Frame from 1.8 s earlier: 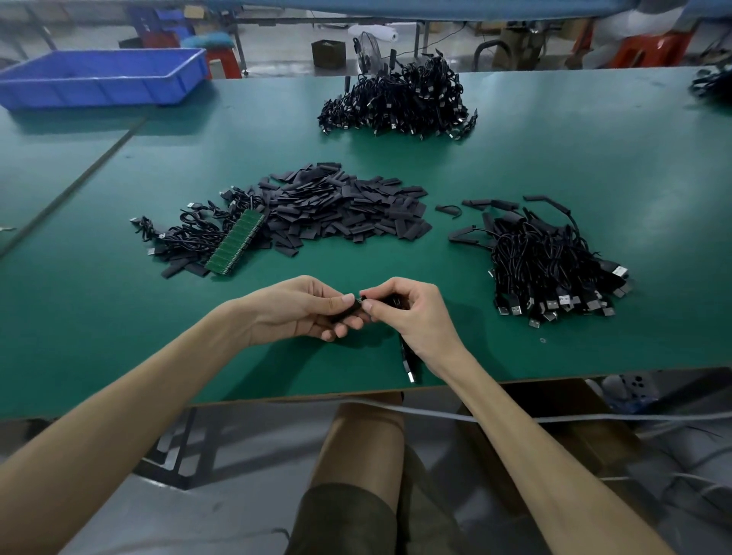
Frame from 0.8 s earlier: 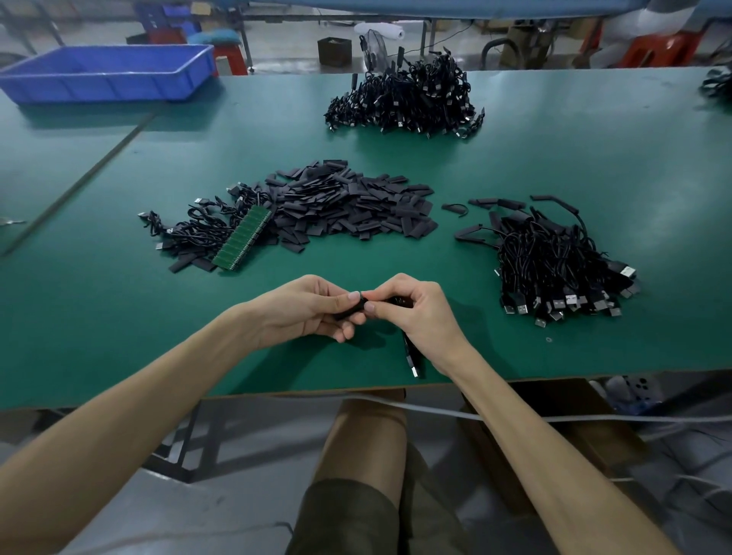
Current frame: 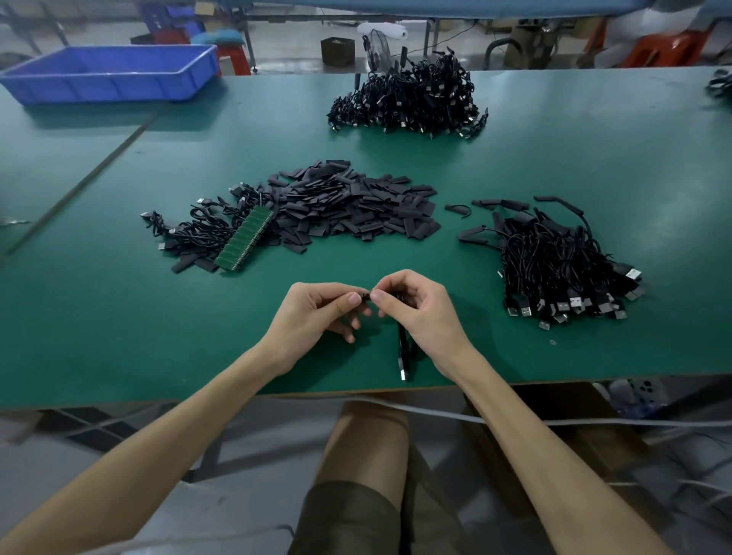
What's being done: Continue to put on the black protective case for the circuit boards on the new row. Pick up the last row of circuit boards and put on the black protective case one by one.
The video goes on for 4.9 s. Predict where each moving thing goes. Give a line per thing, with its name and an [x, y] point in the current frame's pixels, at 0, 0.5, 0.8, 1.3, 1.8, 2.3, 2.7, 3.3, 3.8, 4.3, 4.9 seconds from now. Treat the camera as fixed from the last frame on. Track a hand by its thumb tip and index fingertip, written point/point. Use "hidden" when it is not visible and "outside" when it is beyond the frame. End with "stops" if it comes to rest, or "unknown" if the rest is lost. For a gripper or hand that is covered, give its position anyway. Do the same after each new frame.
bundled black USB cable with circuit board: [405, 335] [406, 339] [406, 340] [406, 341] [406, 336] [406, 335] [409, 319] [436, 250] [502, 275] hidden hidden
black protective sleeve: [361, 298] [364, 300] [365, 301] [366, 303] [361, 298] [359, 299] [387, 262] hidden hidden hidden hidden
green circuit board row with cables: [244, 238] [244, 238] [244, 238] [244, 238] [244, 238] [244, 238] [244, 238] [244, 238] [244, 238] [244, 238] [245, 206]
left hand: [357, 300]/[369, 297] [358, 302]/[371, 297] [358, 302]/[372, 298] [359, 303]/[373, 302] [348, 294]/[370, 290] [346, 293]/[368, 288] [358, 293]/[362, 292] [432, 243]/[431, 244] [501, 270]/[481, 276] [373, 212]/[377, 213] [253, 219]/[230, 200]
right hand: [373, 295]/[376, 296] [373, 299]/[377, 300] [373, 300]/[377, 300] [373, 303]/[377, 304] [378, 295]/[381, 294] [377, 297]/[380, 296] [402, 277]/[404, 275] [414, 282]/[408, 270] [405, 292]/[395, 282] [384, 300]/[378, 289] [384, 298]/[378, 291]

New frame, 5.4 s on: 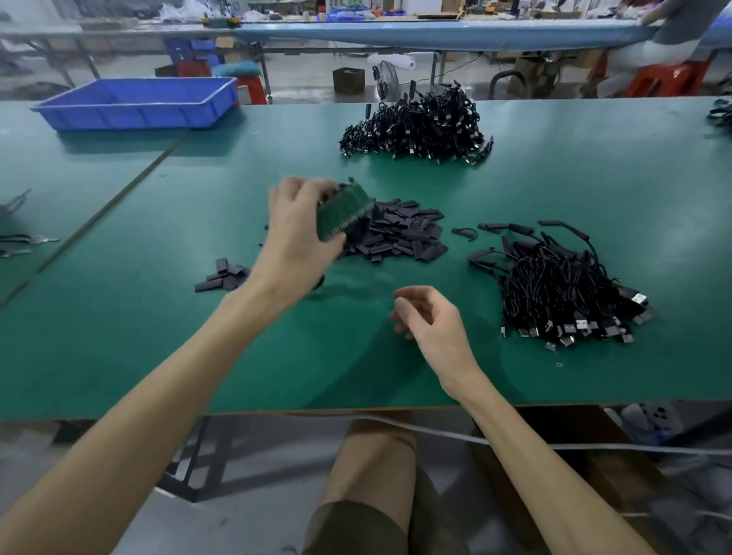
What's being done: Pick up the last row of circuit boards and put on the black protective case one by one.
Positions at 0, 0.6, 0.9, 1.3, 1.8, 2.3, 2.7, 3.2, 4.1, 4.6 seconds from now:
green circuit board row with cables: [337, 214] [372, 319] [366, 327] [349, 327] [330, 322] [273, 315] stops
bundled black USB cable with circuit board: hidden hidden [396, 299] [396, 296] [403, 289] [410, 302] [409, 306] [390, 321] [394, 319] [408, 313]
left hand: [338, 238]/[332, 188] [386, 303]/[381, 298] [381, 311]/[374, 310] [379, 311]/[373, 311] [362, 308]/[349, 311] [391, 317]/[386, 306] [371, 300]/[374, 304] [373, 293]/[372, 301] [384, 260]/[376, 254] [396, 268]/[395, 255]
right hand: [399, 301]/[398, 299] [401, 303]/[417, 282] [389, 323]/[396, 283] [381, 324]/[381, 314] [398, 306]/[399, 298] [393, 307]/[399, 303] [392, 301]/[383, 294] [381, 315]/[379, 310] [384, 309]/[383, 312] [421, 290]/[408, 298]

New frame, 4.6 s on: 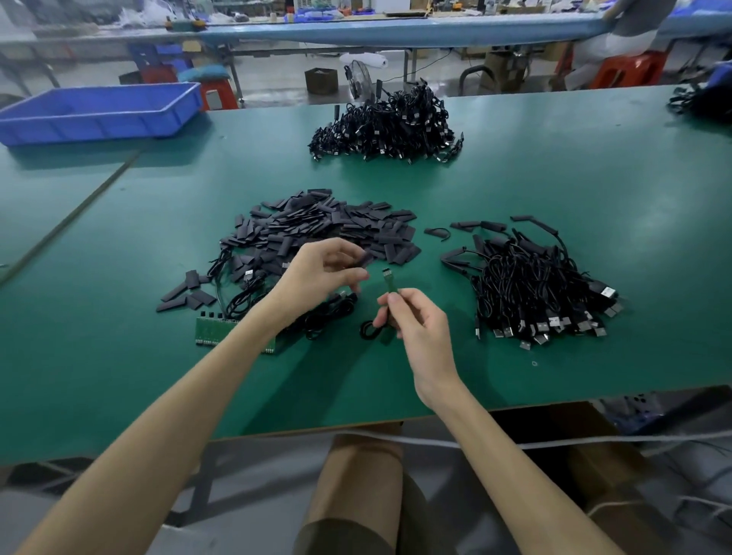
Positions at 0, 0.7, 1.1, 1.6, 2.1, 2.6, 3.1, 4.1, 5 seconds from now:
bundled black USB cable with circuit board: [380, 320] [374, 331] [376, 330] [380, 332] [388, 342] stops
black protective sleeve: [357, 261] [363, 314] [360, 317] [347, 303] [336, 305] [347, 307] stops
left hand: [366, 275]/[364, 261] [363, 320]/[369, 316] [369, 327]/[366, 325] [352, 308]/[357, 300] [334, 302]/[335, 295] [343, 306]/[351, 302] stops
right hand: [392, 296]/[379, 305] [377, 301]/[370, 310] [380, 301]/[374, 312] [380, 301]/[373, 310] [374, 308]/[382, 329] [376, 309]/[383, 331] stops

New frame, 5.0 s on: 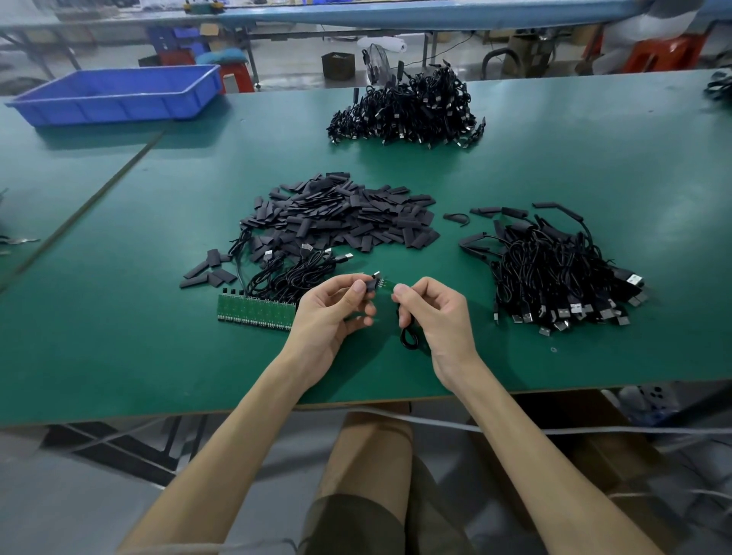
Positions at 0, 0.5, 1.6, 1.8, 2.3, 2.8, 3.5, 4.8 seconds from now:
black protective sleeve: [368, 285] [370, 286] [362, 298] [359, 292] [359, 300] [360, 302] [375, 299] [377, 306]
left hand: [364, 287]/[373, 285] [364, 290]/[369, 285] [365, 295]/[374, 295] [367, 297]/[372, 287] [373, 301]/[379, 296] [370, 301]/[376, 295] [366, 288]/[380, 313] [376, 295]/[385, 325]
right hand: [398, 288]/[403, 310] [396, 290]/[406, 313] [387, 300]/[400, 318] [390, 292]/[389, 312] [382, 291]/[382, 313] [390, 291]/[394, 301] [391, 295]/[393, 295] [386, 297]/[389, 295]

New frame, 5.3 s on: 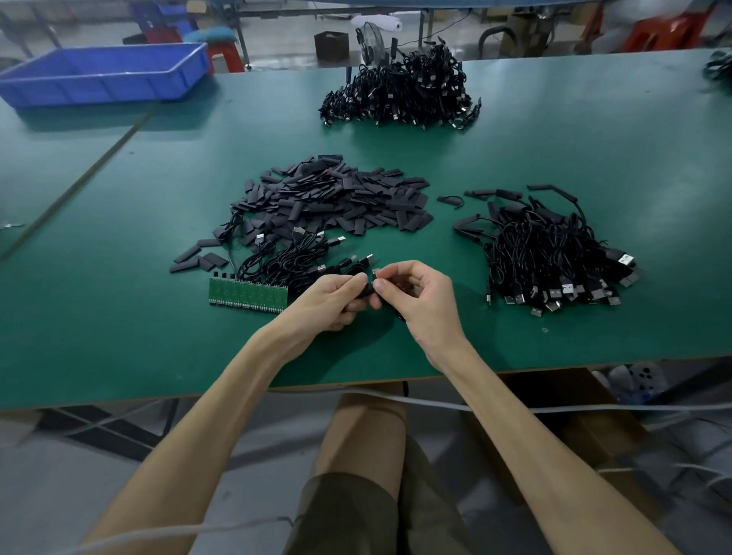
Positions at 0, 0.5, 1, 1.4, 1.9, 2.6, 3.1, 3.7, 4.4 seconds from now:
left hand: [365, 271]/[378, 304] [364, 268]/[377, 300] [364, 268]/[373, 301] [363, 268]/[371, 301] [364, 269]/[372, 302] [368, 292]/[381, 287] [363, 292]/[374, 292] [363, 292]/[377, 299] [352, 278]/[378, 276]
right hand: [375, 285]/[380, 278] [384, 272]/[382, 278] [378, 276]/[378, 281] [374, 282]/[376, 287] [372, 284]/[372, 291] [377, 280]/[378, 277] [372, 286]/[372, 282] [372, 290]/[374, 286] [386, 276]/[384, 274]

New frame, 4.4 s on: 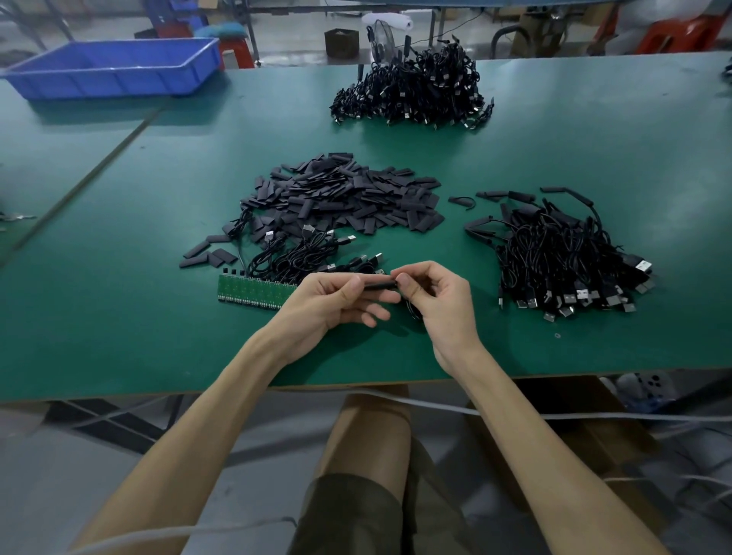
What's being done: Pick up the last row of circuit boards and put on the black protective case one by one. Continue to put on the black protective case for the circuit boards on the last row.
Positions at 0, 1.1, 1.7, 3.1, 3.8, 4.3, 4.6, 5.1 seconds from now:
green circuit board row with cables: [257, 291] [257, 291] [257, 291] [257, 291] [300, 303] [338, 306] stops
bundled black USB cable with circuit board: [413, 306] [395, 306] [399, 267] [506, 273] stops
bundled black USB cable with circuit board: hidden hidden hidden hidden [359, 270] [379, 266] stops
left hand: [364, 278]/[389, 277] [369, 284]/[378, 276] [392, 281]/[394, 283] [497, 236]/[487, 246] [329, 308]/[325, 286] [361, 298]/[359, 288] [363, 299]/[359, 290] [359, 289]/[355, 281]
right hand: [397, 277]/[395, 275] [387, 275]/[379, 286] [422, 257]/[408, 264] [403, 292]/[400, 289] [366, 296]/[366, 291] [364, 308]/[368, 295] [363, 309]/[371, 302] [369, 304]/[376, 302]

